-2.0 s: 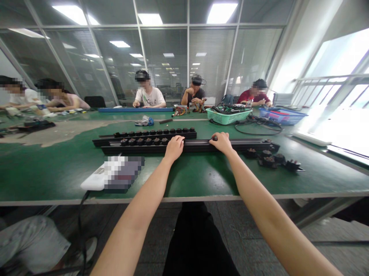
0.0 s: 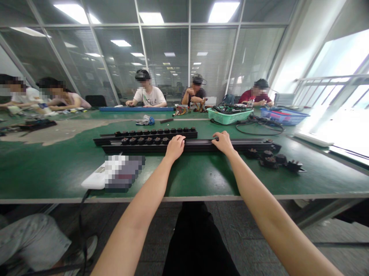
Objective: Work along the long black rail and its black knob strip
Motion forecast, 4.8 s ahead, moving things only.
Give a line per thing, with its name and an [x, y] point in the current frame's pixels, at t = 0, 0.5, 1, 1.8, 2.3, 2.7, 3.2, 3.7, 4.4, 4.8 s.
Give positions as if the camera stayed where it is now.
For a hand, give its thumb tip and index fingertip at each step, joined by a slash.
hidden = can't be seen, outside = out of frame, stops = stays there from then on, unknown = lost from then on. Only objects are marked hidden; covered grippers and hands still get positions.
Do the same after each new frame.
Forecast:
right hand: [214, 140]/[212, 138] [216, 140]/[215, 137] [216, 140]/[214, 140] [222, 139]/[218, 139] [222, 139]/[217, 140] [221, 139]/[217, 139] [224, 139]/[219, 139] [226, 139]/[221, 138] [222, 139]/[218, 136] [223, 140]/[219, 138]

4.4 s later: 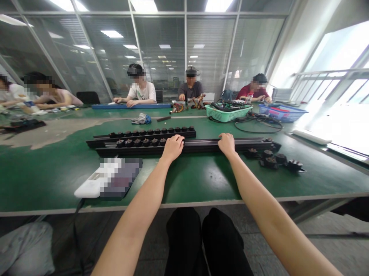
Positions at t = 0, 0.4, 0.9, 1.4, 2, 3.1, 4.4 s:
black socket module: [221, 139] [223, 141] [224, 141] [224, 142] [224, 141] [229, 142] [236, 141]
right hand: [223, 141]/[219, 138] [224, 143]/[219, 140] [225, 145]/[221, 141] [226, 145]/[221, 141] [226, 146]/[221, 141] [230, 145]/[225, 141] [233, 140]/[229, 134]

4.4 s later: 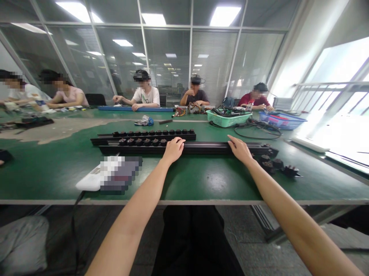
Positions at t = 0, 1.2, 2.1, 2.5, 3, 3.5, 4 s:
black socket module: [232, 143] [233, 145] [236, 145] [239, 145] [242, 145] [243, 145] [246, 144]
right hand: [230, 142]/[226, 137] [228, 144]/[226, 142] [232, 144]/[228, 142] [238, 144]/[232, 142] [240, 144]/[234, 142] [242, 144]/[237, 141] [244, 144]/[240, 141]

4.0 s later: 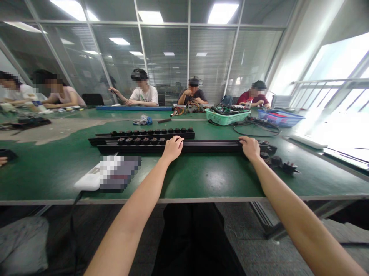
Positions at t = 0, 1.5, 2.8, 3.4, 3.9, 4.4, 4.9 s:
black socket module: [244, 142] [248, 142] [249, 142] [252, 142] stops
right hand: [242, 141]/[239, 139] [246, 141]/[242, 138] [248, 141]/[245, 139] stops

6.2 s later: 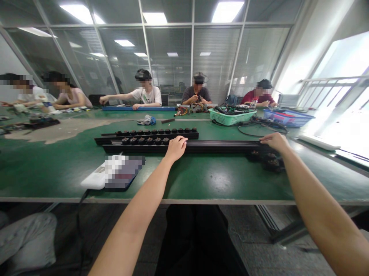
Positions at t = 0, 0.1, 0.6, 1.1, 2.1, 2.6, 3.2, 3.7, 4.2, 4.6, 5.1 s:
black socket module: [265, 142] [265, 141] [267, 143] [269, 142] [271, 142] [271, 142] [273, 142] [280, 144] [303, 156] [298, 157] [298, 157]
left hand: [185, 142]/[189, 140] [185, 142]/[189, 140] [186, 142]/[189, 140] [185, 142]/[189, 140] [185, 142]/[189, 140] [186, 142]/[189, 140] [185, 142]/[189, 140] [185, 142]/[189, 140] [185, 142]/[189, 140] [179, 140]/[182, 138] [172, 139]/[176, 138]

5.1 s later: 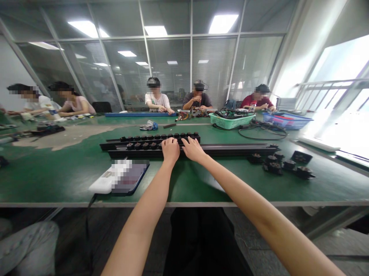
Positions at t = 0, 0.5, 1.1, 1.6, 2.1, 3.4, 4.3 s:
black socket module: [183, 145] [182, 147] [184, 148] [185, 147] [189, 146] [191, 146] [193, 146]
right hand: [184, 147]/[182, 141] [184, 146]/[179, 145] [189, 148]/[182, 146] [187, 147]/[183, 144] [191, 147]/[185, 144] [193, 147]/[188, 145] [195, 148]/[189, 146]

